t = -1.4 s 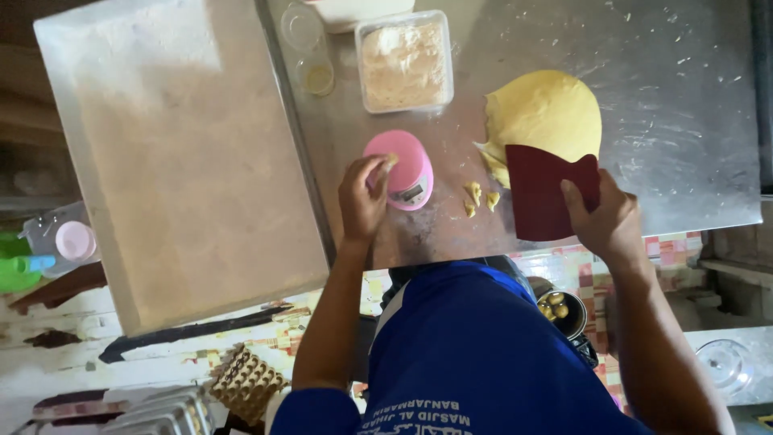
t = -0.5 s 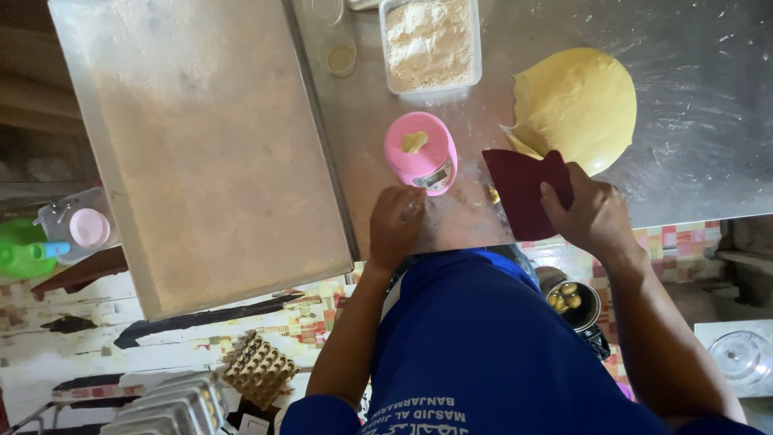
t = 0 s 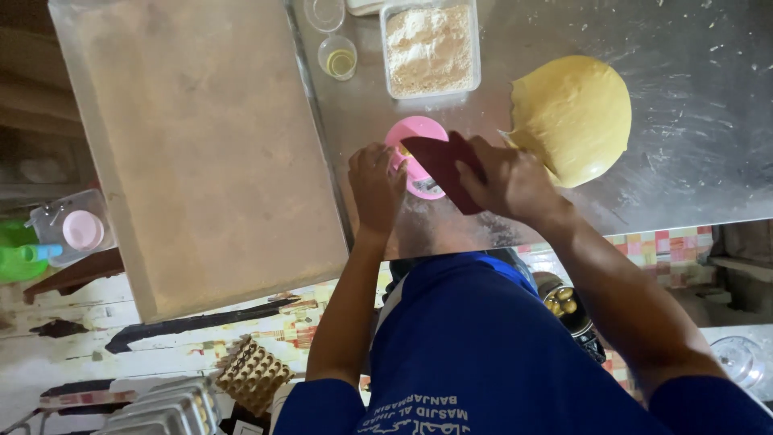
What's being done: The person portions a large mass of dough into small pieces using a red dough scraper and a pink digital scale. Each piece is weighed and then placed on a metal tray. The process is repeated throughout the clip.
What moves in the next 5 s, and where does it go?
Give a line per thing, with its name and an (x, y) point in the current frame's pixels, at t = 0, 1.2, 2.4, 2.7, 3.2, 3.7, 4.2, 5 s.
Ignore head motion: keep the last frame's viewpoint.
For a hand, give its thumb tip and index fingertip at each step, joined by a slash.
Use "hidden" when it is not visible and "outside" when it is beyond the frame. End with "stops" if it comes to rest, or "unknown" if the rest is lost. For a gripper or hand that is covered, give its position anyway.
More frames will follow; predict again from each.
red dough scraper: (447, 167) (557, 211) (562, 194) (550, 208) (542, 211) (539, 209) (527, 211) (543, 212)
small yellow dough piece: (402, 152) (418, 147) (423, 146) (424, 140) stops
left hand: (405, 161)/(393, 150) (517, 219)/(502, 193) (435, 143)/(430, 136) (413, 150)/(394, 123) (406, 156)/(401, 139) (475, 201)/(474, 186) (494, 204)/(492, 197) (450, 163)/(426, 141)
right hand: (453, 168)/(470, 154) (576, 210)/(591, 209) (578, 194)/(595, 186) (568, 210)/(585, 200) (558, 216)/(574, 205) (557, 208)/(573, 198) (540, 210)/(555, 197) (558, 212)/(574, 200)

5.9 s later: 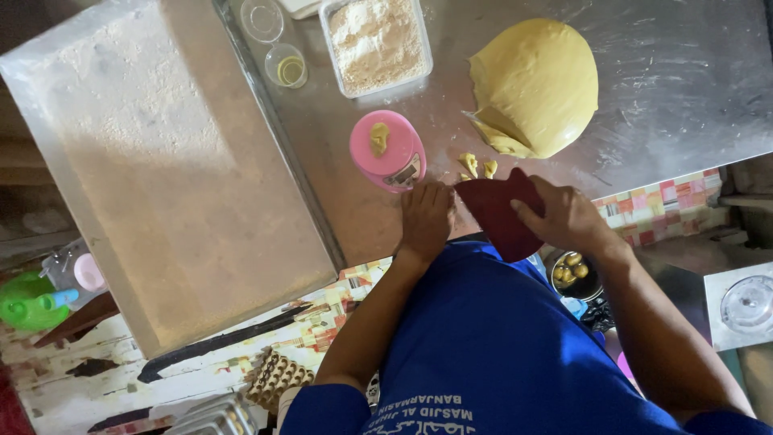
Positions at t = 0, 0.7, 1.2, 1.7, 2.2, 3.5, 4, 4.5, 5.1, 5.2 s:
red dough scraper: (502, 214) (524, 197) (522, 199) (528, 199) (547, 183) (693, 70) (536, 111) (502, 124) (576, 118) (562, 141)
small yellow dough piece: (379, 138) (379, 138) (379, 138) (379, 138) (398, 118) outside hidden hidden hidden hidden
small yellow dough piece: hidden hidden hidden hidden hidden hidden hidden (486, 149) (381, 137) (380, 143)
left hand: (451, 192)/(447, 195) (368, 154)/(365, 147) (454, 194)/(449, 194) (398, 161)/(397, 152) (410, 125)/(411, 117) outside (500, 141)/(479, 114) (491, 154)/(483, 131) (382, 146)/(355, 127) (389, 153)/(380, 140)
right hand: (512, 210)/(523, 191) (541, 191)/(553, 180) (533, 196)/(551, 180) (544, 198)/(561, 183) (562, 188)/(577, 169) (714, 66)/(731, 69) (546, 109)/(556, 101) (507, 121)/(518, 109) (599, 112)/(612, 105) (581, 136)/(591, 127)

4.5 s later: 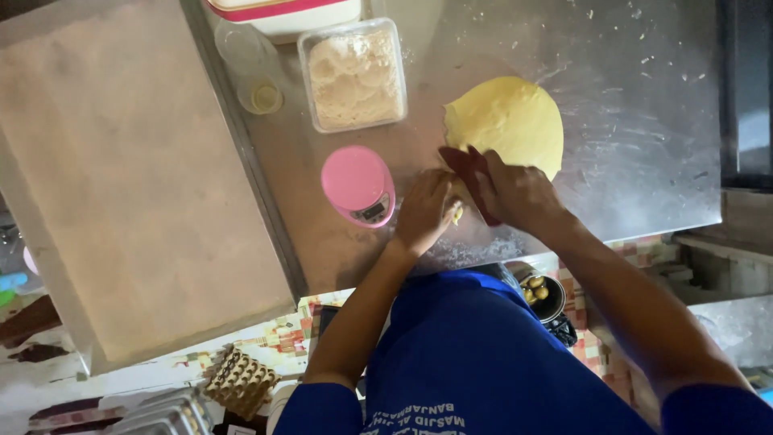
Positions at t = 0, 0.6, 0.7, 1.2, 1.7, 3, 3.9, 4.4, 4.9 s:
red dough scraper: (472, 179) (540, 186) (525, 204) (470, 217) (396, 217) (479, 232) (451, 240) (440, 239) (461, 227)
small yellow dough piece: (459, 187) (354, 175) (353, 178) stops
left hand: (461, 198)/(455, 177) (350, 195)/(324, 175) (358, 200)/(350, 183) (316, 225)/(312, 220) (332, 225)/(326, 224) (411, 236)/(412, 222) (410, 235)/(404, 224) (425, 230)/(420, 226) (353, 197)/(344, 177)
right hand: (477, 176)/(488, 167) (561, 186)/(574, 179) (543, 205)/(553, 196) (487, 223)/(503, 210) (411, 219)/(420, 198) (499, 236)/(515, 225) (456, 236)/(476, 228) (446, 238)/(464, 230) (470, 221)/(491, 218)

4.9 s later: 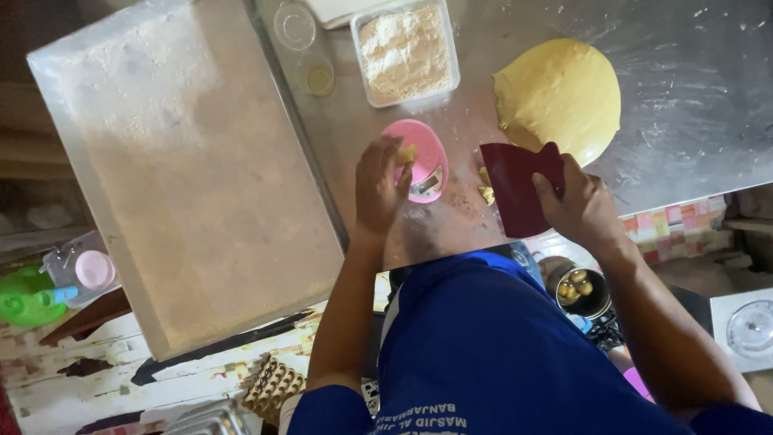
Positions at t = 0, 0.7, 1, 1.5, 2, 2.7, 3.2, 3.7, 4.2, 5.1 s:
red dough scraper: (522, 187) (622, 171) (699, 176) (723, 126) (572, 98) (480, 107) (535, 135) (517, 127) (553, 159) (515, 199)
small yellow dough piece: (405, 155) (588, 23) outside outside hidden hidden hidden hidden hidden hidden
small yellow dough piece: hidden hidden hidden hidden hidden (487, 146) (493, 143) (468, 142) (400, 150) (399, 151)
left hand: (410, 165)/(402, 144) (590, 28)/outside outside outside (502, 122)/(497, 114) (490, 163)/(478, 150) (497, 156)/(492, 132) (469, 151)/(466, 145) (424, 175)/(393, 143) (432, 205)/(428, 206)
right hand: (532, 180)/(553, 176) (642, 175)/(668, 159) (729, 176)/(740, 166) (745, 126)/(765, 135) (590, 106)/(599, 84) (502, 114)/(501, 107) (546, 139)/(560, 127) (530, 126)/(544, 109) (571, 159)/(595, 156) (529, 199)/(546, 183)

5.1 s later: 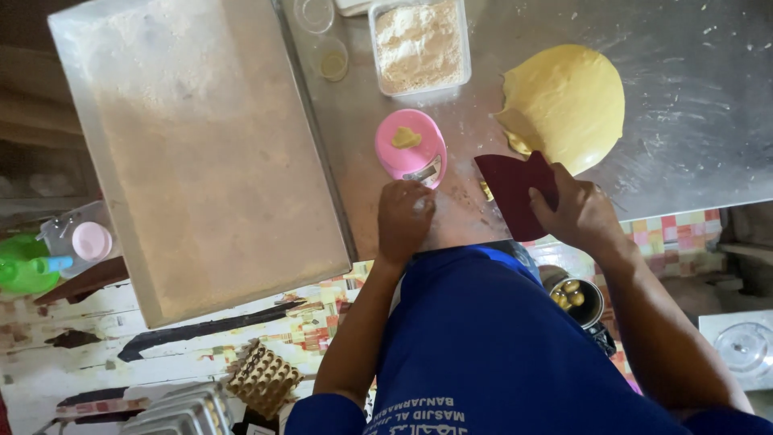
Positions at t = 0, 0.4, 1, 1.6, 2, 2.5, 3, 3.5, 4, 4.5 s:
red dough scraper: (517, 193) (514, 195) (533, 181) (528, 188) (520, 187) (447, 161) (412, 146) (449, 158) (537, 202) (524, 192)
small yellow dough piece: (406, 138) (406, 138) (406, 138) (406, 138) (406, 138) (400, 139) (390, 153) (406, 138) stops
left hand: (434, 193)/(430, 193) (491, 196)/(484, 178) (422, 167)/(419, 152) (383, 154)/(367, 134) (400, 156)/(387, 132) (395, 163)/(388, 149) (394, 154)/(392, 151) (386, 163)/(370, 150) (486, 196)/(484, 195) (429, 166)/(406, 140)
right hand: (530, 194)/(548, 180) (522, 196)/(540, 178) (541, 183)/(562, 171) (537, 191)/(557, 182) (530, 190)/(548, 180) (453, 164)/(473, 148) (418, 150)/(431, 138) (458, 158)/(473, 114) (554, 203)/(568, 195) (537, 195)/(556, 185)

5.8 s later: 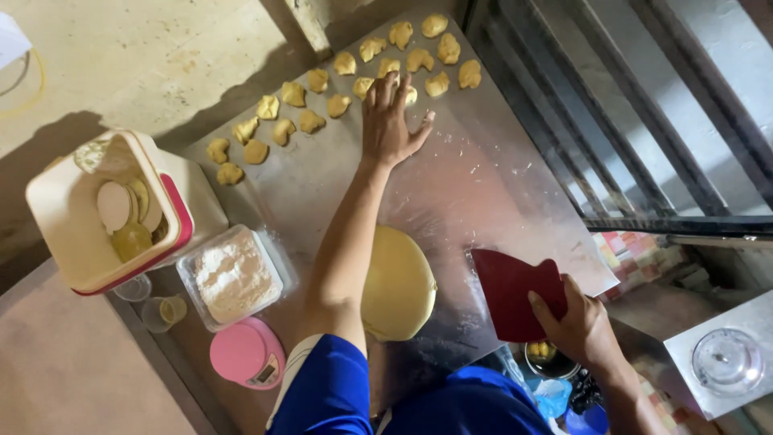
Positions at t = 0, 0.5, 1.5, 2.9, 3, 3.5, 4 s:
red dough scraper: (518, 294) (417, 306) (324, 312) (391, 354) (387, 358) (373, 383) (373, 391)
small yellow dough piece: hidden hidden (362, 322) (226, 368) (219, 371) stops
left hand: (431, 113)/(407, 72) (323, 289)/(316, 289) (362, 323)/(355, 322) (241, 381)/(226, 366) (235, 397)/(184, 374) outside (306, 411)/(305, 403)
right hand: (534, 299)/(551, 290) (428, 313)/(441, 293) (333, 314)/(339, 299) (400, 358)/(412, 332) (397, 364)/(413, 346) (382, 388)/(393, 364) (383, 395)/(388, 370)

